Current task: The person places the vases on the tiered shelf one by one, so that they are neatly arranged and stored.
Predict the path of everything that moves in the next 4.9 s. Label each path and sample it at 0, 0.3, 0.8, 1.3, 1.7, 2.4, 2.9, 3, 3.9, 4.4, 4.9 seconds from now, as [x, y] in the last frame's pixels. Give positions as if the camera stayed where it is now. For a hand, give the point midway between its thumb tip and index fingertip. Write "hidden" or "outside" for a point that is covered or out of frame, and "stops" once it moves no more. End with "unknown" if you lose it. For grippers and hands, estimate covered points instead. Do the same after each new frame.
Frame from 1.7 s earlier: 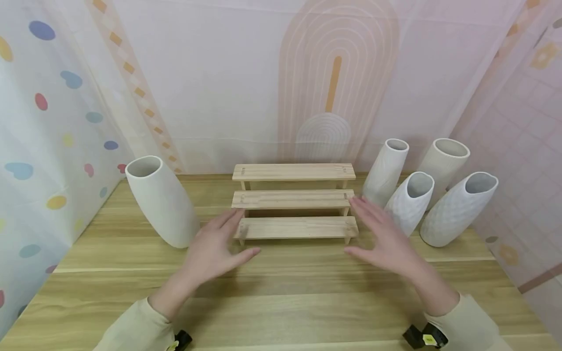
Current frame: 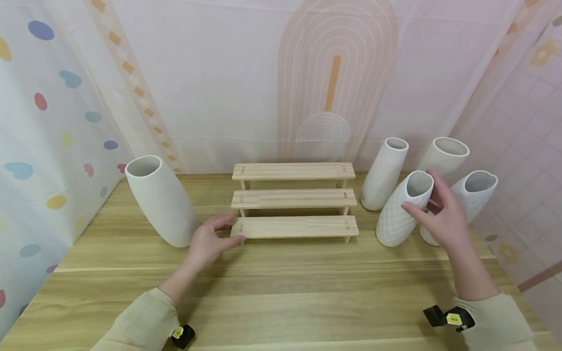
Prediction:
white textured vase with heart-shaped mouth: [404, 209] [404, 209] [404, 205] [370, 199] [327, 199] [281, 200] [266, 199] stops
right hand: [402, 186] [399, 187] [398, 185] [364, 176] [318, 177] [264, 179] [247, 177] [247, 177] [244, 175] [248, 177] [280, 195]

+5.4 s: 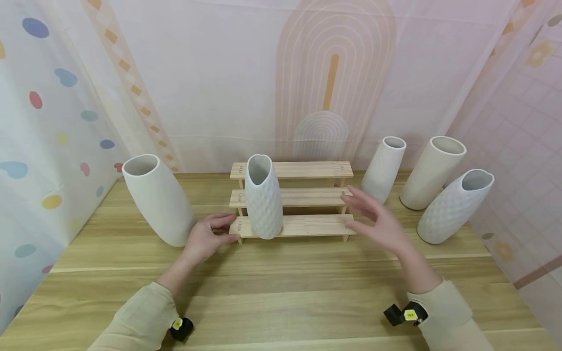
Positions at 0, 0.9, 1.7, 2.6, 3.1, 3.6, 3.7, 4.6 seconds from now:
white textured vase with heart-shaped mouth: [454, 207] [454, 207] [454, 207] [454, 207] [452, 208] [419, 207] [409, 206] [341, 198]
right hand: [334, 204] [423, 200] [485, 186] [454, 182] [449, 185] [414, 185] [405, 184] [332, 176]

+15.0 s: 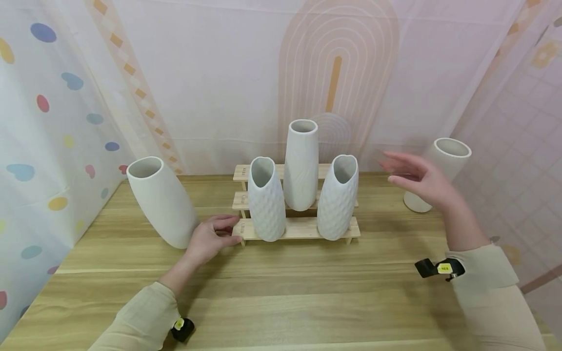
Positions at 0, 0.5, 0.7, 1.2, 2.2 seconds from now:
right hand: [372, 166] [413, 177] [427, 178] [450, 168] [427, 155]

